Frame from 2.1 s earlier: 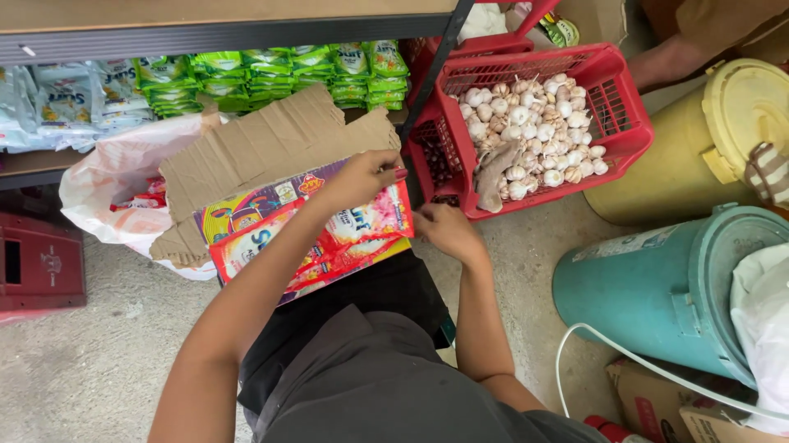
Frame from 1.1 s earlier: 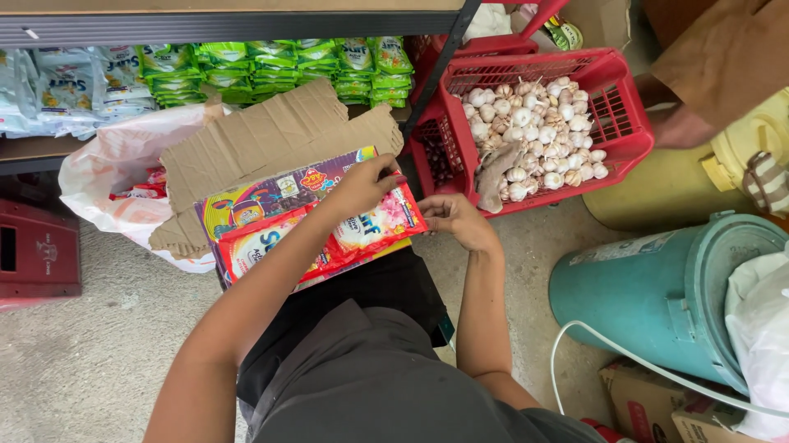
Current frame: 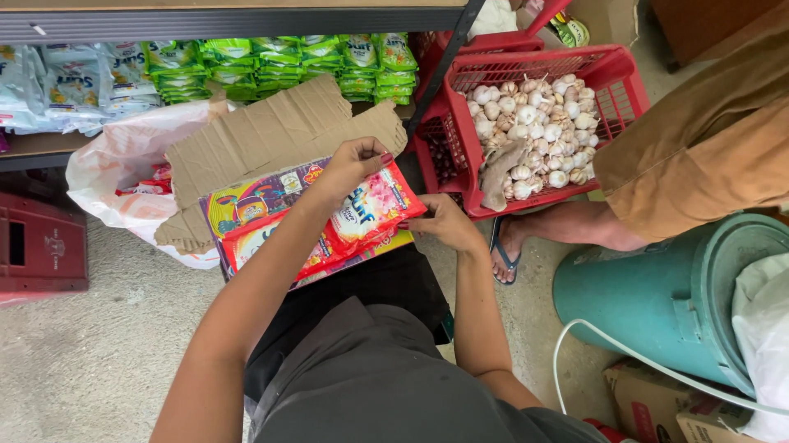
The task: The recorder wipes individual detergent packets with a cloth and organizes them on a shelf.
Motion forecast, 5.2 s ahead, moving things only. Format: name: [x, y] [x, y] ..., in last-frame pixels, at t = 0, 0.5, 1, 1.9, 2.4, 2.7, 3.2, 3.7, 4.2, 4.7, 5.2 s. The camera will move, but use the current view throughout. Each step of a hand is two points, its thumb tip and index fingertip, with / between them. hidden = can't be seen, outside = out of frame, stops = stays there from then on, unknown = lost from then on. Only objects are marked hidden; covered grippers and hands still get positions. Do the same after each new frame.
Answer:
left hand: [390, 160]/[388, 162] [388, 156]/[386, 159] [391, 156]/[387, 159] [396, 170]/[398, 162] [345, 239]/[331, 192] [298, 285]/[284, 212] [287, 270]/[275, 218] [330, 258]/[314, 213] [262, 275]/[230, 241] [387, 251]/[378, 203] [378, 245]/[360, 174]
right hand: [406, 227]/[400, 214] [406, 224]/[405, 211] [412, 228]/[407, 209] [417, 204]/[405, 189] [395, 202]/[397, 186] [405, 191]/[411, 183] [418, 187]/[425, 170] [358, 207]/[362, 174] [414, 187]/[423, 196] [412, 189]/[412, 191] [391, 198]/[411, 186]

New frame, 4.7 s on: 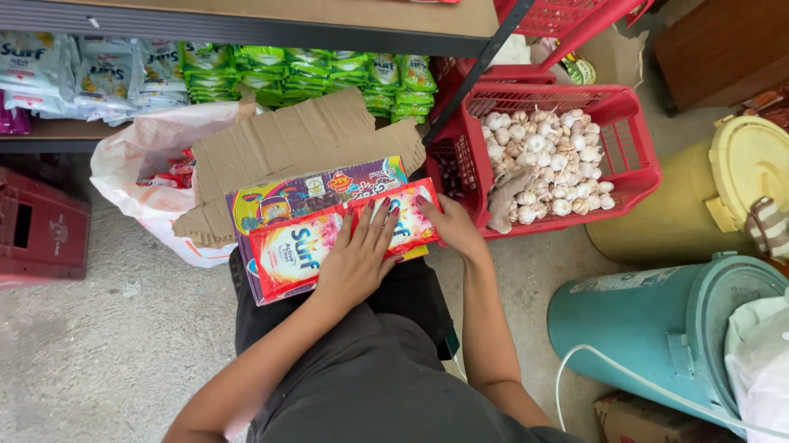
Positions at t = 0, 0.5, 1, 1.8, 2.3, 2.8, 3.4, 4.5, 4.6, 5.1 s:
stack of red Surf detergent packets: [344, 237] [352, 241] [375, 251] [371, 262] [393, 234] [344, 205] [341, 110] outside outside outside
left hand: [398, 259]/[392, 212] [392, 251]/[380, 182] [379, 242]/[379, 225] [373, 258]/[374, 245] [353, 287]/[356, 241] [265, 227]/[285, 217] [293, 175]/[288, 160] outside outside outside
right hand: [422, 202]/[421, 204] [407, 207]/[425, 198] [410, 192]/[419, 179] [414, 239]/[394, 214] [446, 181]/[434, 168] [444, 160]/[438, 153] [433, 91]/[425, 86] outside outside outside

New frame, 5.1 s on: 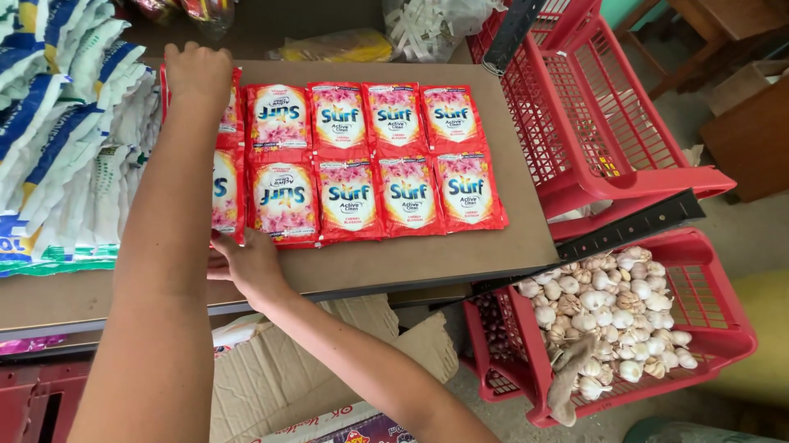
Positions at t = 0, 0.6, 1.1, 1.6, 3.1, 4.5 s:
stack of red Surf detergent packets: [210, 143] [198, 165] [182, 175] [177, 183] [155, 171] [169, 168]
left hand: [211, 80]/[214, 69] [242, 123]/[215, 86] [232, 120]/[202, 76] [226, 123]/[203, 82] [161, 374]/[147, 361] [206, 253]/[208, 238]
right hand: [212, 233]/[203, 235] [201, 239]/[202, 238] [200, 246]/[211, 265] [218, 250]/[210, 270] [443, 383]/[452, 363] [436, 409]/[437, 394]

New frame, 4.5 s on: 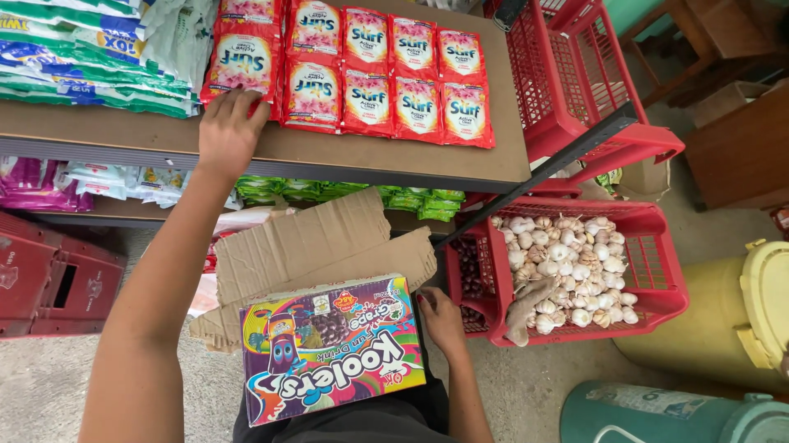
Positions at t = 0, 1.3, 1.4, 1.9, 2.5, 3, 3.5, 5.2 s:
stack of red Surf detergent packets: [248, 30] [243, 103] stops
purple Koolers drink box: [332, 348] [332, 348] [340, 346] [334, 349] [339, 351] [342, 352] [350, 354] [350, 328]
torn brown cardboard sheet: [314, 258] [314, 258] [307, 260] [305, 258] [317, 263] [324, 269] [333, 276] [352, 267]
strip of red Surf detergent packets: hidden hidden hidden [202, 247] [202, 247] [202, 247] [202, 247] [256, 236]
left hand: [257, 119]/[262, 106] [200, 273]/[194, 247] [207, 333]/[198, 321] [239, 346]/[244, 338] [260, 343]/[255, 329] [261, 341]/[257, 323] [210, 292]/[208, 295] [247, 241]/[233, 234]
right hand: [422, 298]/[424, 290] [423, 295]/[426, 301] [420, 299]/[419, 308] [436, 270]/[446, 259] [427, 301]/[425, 301] [436, 320]/[432, 316] [439, 328]/[437, 316] [425, 333]/[434, 333]

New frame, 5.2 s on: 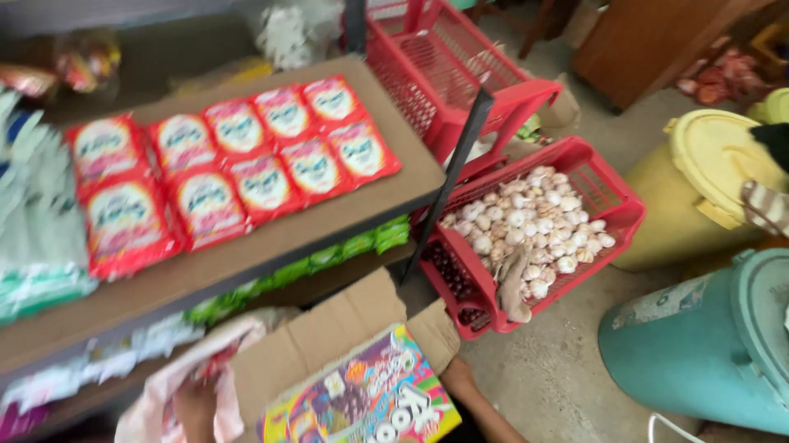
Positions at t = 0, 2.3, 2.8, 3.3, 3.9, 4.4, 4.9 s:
purple Koolers drink box: [360, 400] outside stops
torn brown cardboard sheet: [333, 338] outside stops
strip of red Surf detergent packets: [219, 363] hidden hidden hidden outside outside outside
right hand: [434, 363]/[443, 357] [111, 390]/[110, 356] unknown

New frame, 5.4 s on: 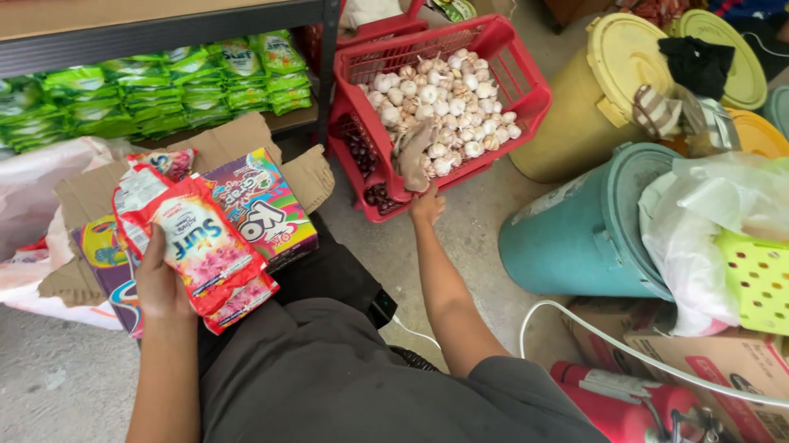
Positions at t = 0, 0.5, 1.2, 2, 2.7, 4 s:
strip of red Surf detergent packets: [195, 240] [215, 225] [253, 265] [205, 226] [234, 249] [234, 251]
beige wiping cloth: [414, 154] [432, 147] [216, 202] [254, 220] [231, 196] [260, 198]
left hand: [156, 222]/[179, 202] [173, 208]/[200, 188] [175, 229]/[187, 196] [152, 233]/[201, 201] [192, 227]/[218, 202] [206, 218]/[217, 197]
right hand: [416, 189]/[434, 181] [443, 128]/[448, 125] [222, 261]/[170, 228] [241, 262]/[199, 250] [254, 224]/[226, 201] [406, 329]/[389, 283]

